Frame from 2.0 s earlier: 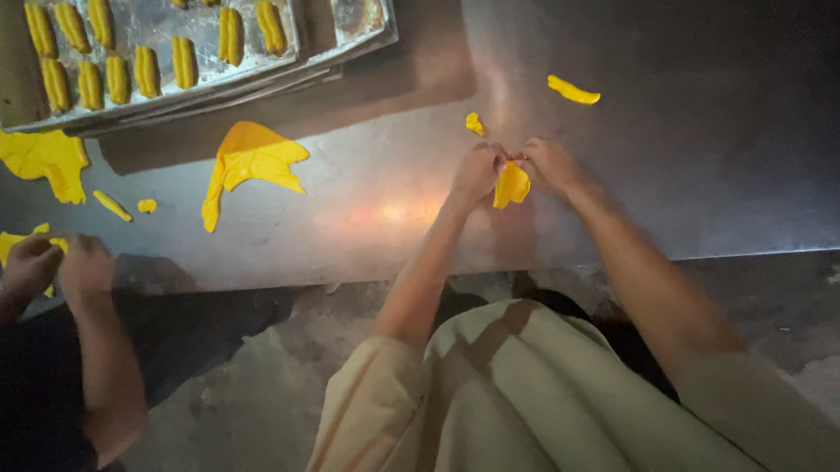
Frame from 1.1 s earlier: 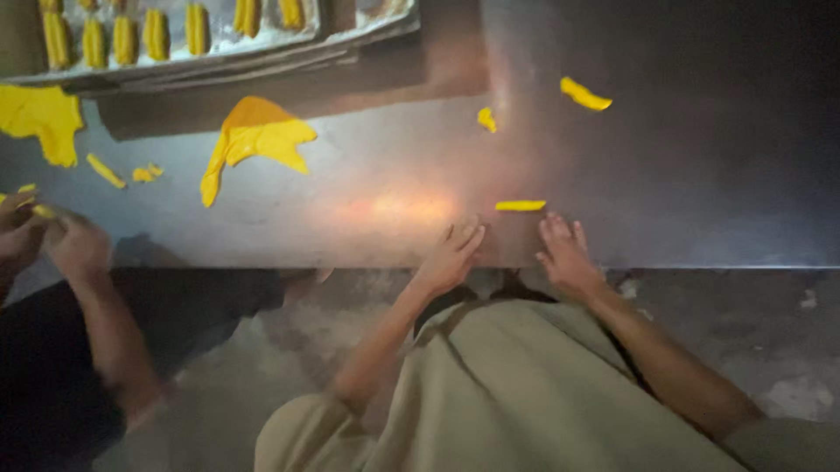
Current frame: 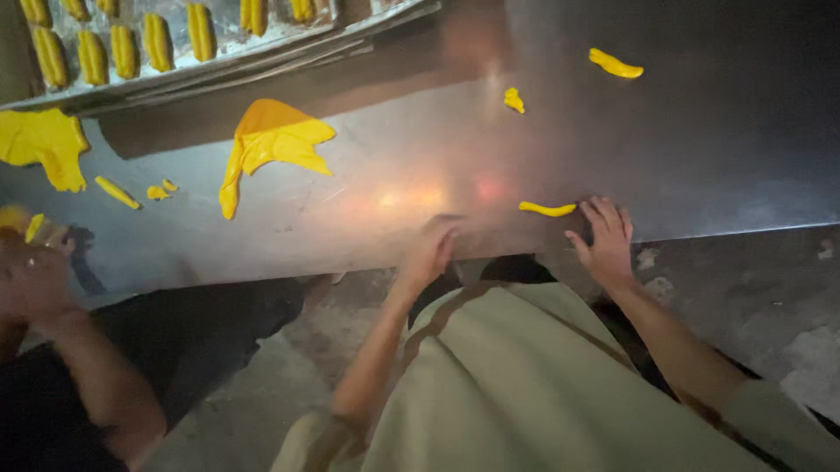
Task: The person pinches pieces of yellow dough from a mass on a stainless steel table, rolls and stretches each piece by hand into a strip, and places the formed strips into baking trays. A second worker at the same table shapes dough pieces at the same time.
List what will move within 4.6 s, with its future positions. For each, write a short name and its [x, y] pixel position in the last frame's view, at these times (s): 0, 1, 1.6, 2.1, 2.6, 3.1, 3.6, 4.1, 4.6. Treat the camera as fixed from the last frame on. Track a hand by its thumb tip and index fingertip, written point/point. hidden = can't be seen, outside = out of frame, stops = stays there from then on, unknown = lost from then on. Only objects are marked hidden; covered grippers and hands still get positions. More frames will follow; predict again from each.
yellow dough strip: [547, 210] [547, 210] [547, 210] [547, 210] [547, 210] [558, 192] [562, 197] [559, 198] [523, 225]
yellow dough strip: [616, 66] [598, 68] [580, 139] [565, 156] [565, 173] [562, 178] [561, 185] [558, 192] [522, 221]
left hand: [454, 234]/[461, 220] [511, 200]/[510, 187] [560, 153]/[561, 132] [520, 147]/[521, 135] [545, 178]/[549, 162] [537, 204]/[534, 194] [540, 191]/[543, 181] [539, 216]/[537, 181] [518, 231]/[506, 219]
right hand: [568, 235]/[586, 203] [594, 83]/[600, 67] [598, 153]/[591, 126] [587, 175]/[597, 132] [578, 176]/[575, 159] [579, 197]/[580, 183] [574, 183]/[568, 172] [567, 196]/[560, 179] [526, 227]/[513, 212]

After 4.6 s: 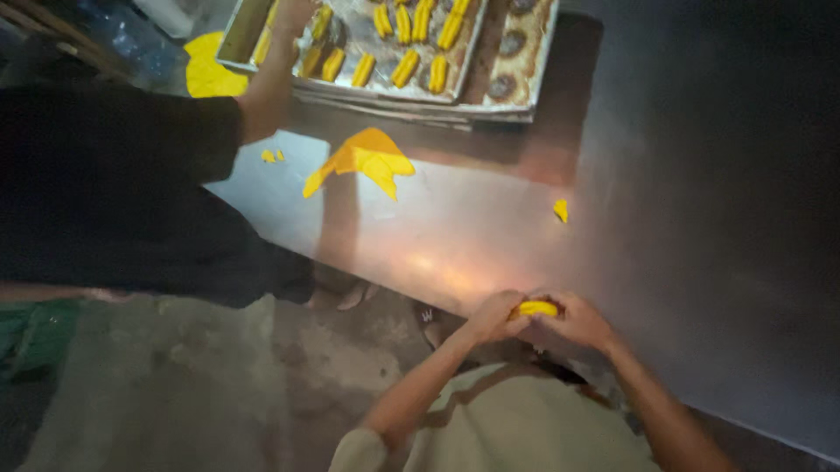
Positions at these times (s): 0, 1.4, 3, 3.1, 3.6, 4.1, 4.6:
yellow dough strip: [535, 311] [519, 276] hidden outside hidden hidden hidden
yellow dough strip: [535, 305] [519, 274] hidden outside hidden hidden hidden
small yellow dough scrap: [560, 210] [560, 210] [560, 210] [560, 210] [560, 210] [532, 205] [518, 205]
left hand: [530, 320]/[524, 306] [512, 286]/[519, 269] [370, 220]/[366, 210] [370, 222]/[367, 211] [369, 221]/[369, 213] [409, 247]/[411, 238] [365, 244]/[369, 238]
right hand: [537, 315]/[531, 298] [536, 290]/[531, 292] outside [313, 31]/outside [507, 260]/[508, 244] [529, 208]/[540, 203] [406, 166]/[416, 158]

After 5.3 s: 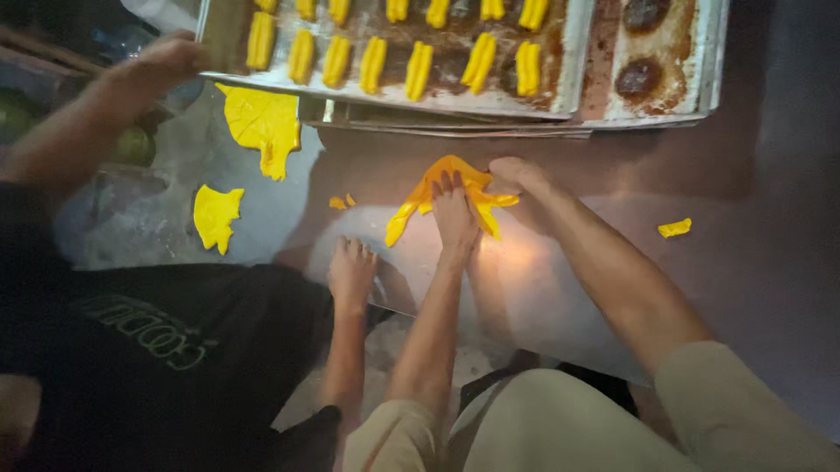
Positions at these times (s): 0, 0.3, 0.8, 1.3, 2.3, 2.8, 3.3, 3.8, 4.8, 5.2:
small yellow dough scrap: [675, 228] [675, 228] [675, 228] [675, 228] [675, 228] [675, 228] [675, 228] [709, 234] outside [656, 226]
yellow dough piece: [500, 199] [522, 215] [680, 229] [733, 255] [773, 314] [761, 326] [734, 287] [734, 287] [754, 289] [737, 290]
left hand: [469, 189]/[455, 160] [467, 197]/[460, 161] [635, 223]/[647, 222] [722, 294]/[727, 273] [766, 308]/[770, 293] [748, 309]/[747, 297] [674, 251]/[673, 226] [716, 232]/[710, 218] [729, 302]/[739, 291] [629, 311]/[636, 302]
right hand: [475, 199]/[478, 184] [514, 228]/[502, 214] [687, 231]/[664, 221] [782, 284]/[763, 266] [790, 319]/[775, 303] [780, 313]/[773, 296] [772, 272]/[773, 261] [771, 268]/[774, 253] outside [747, 255]/[755, 243]

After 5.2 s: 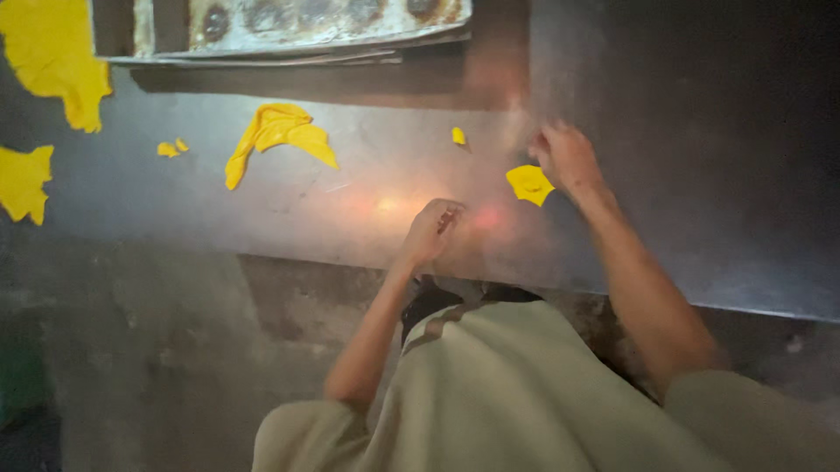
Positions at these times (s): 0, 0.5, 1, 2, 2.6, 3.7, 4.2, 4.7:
yellow dough piece: [529, 184] [538, 178] [530, 184] [527, 208] [552, 155] [530, 213] [533, 175] [557, 157]
left hand: [457, 216]/[462, 208] [511, 216]/[521, 194] [520, 180]/[529, 164] [412, 251]/[416, 224] [391, 253]/[403, 236] [397, 287]/[400, 274] [507, 180]/[510, 162] [438, 222]/[442, 211]
right hand: [531, 152]/[537, 143] [542, 223]/[540, 197] [536, 180]/[543, 160] [535, 256]/[548, 225] [564, 164]/[561, 132] [540, 222]/[539, 200] [535, 189]/[527, 169] unknown

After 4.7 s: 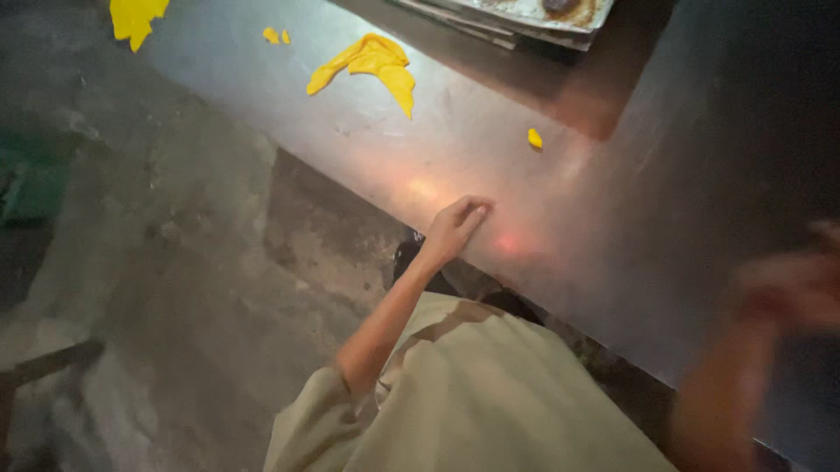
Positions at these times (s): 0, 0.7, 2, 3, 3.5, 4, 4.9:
small yellow dough scrap: [534, 138] [534, 138] [534, 138] [534, 138] [524, 189] hidden hidden
yellow dough piece: [616, 200] [647, 197] stops
yellow dough piece: hidden hidden [476, 170] [523, 200] stops
left hand: [483, 208]/[490, 202] [409, 175]/[416, 172] [464, 155]/[468, 153] [495, 213]/[506, 206] [521, 194]/[525, 187] [514, 194]/[514, 188] [521, 185]/[520, 177]

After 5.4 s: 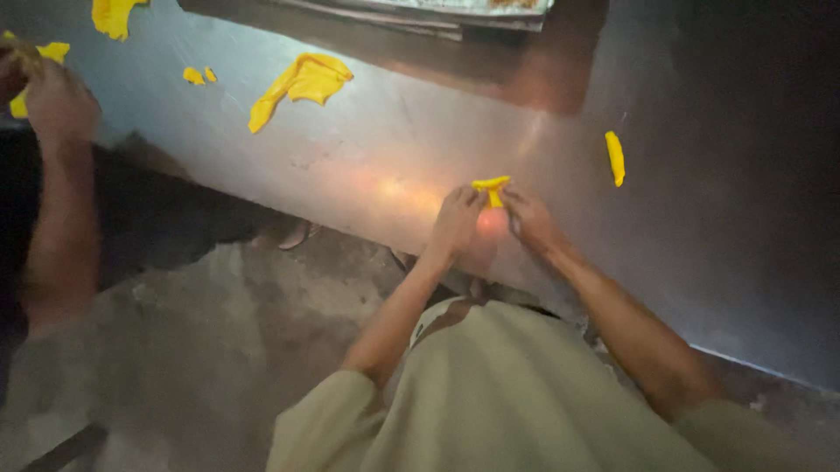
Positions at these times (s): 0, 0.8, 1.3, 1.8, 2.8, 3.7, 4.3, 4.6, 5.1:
yellow dough piece: [614, 157] [614, 157] [614, 157] [614, 157] [616, 150] [594, 187] [522, 219] stops
yellow dough piece: [492, 187] [497, 213] [521, 195] [529, 189] [549, 176] [549, 176] [549, 176] [545, 182] [523, 208]
left hand: [481, 208]/[485, 191] [478, 231]/[478, 219] [471, 209]/[485, 189] [365, 225]/[371, 214] [372, 252]/[377, 241] [509, 225]/[521, 196] [493, 220]/[510, 188] [533, 178]/[542, 160] [501, 204]/[506, 201]
right hand: [510, 206]/[502, 190] [514, 235]/[512, 221] [540, 209]/[529, 186] [517, 154]/[542, 119] [636, 67]/[699, 50] [589, 193]/[594, 173] [553, 195]/[555, 181] [550, 191]/[562, 180] [542, 213]/[542, 201]

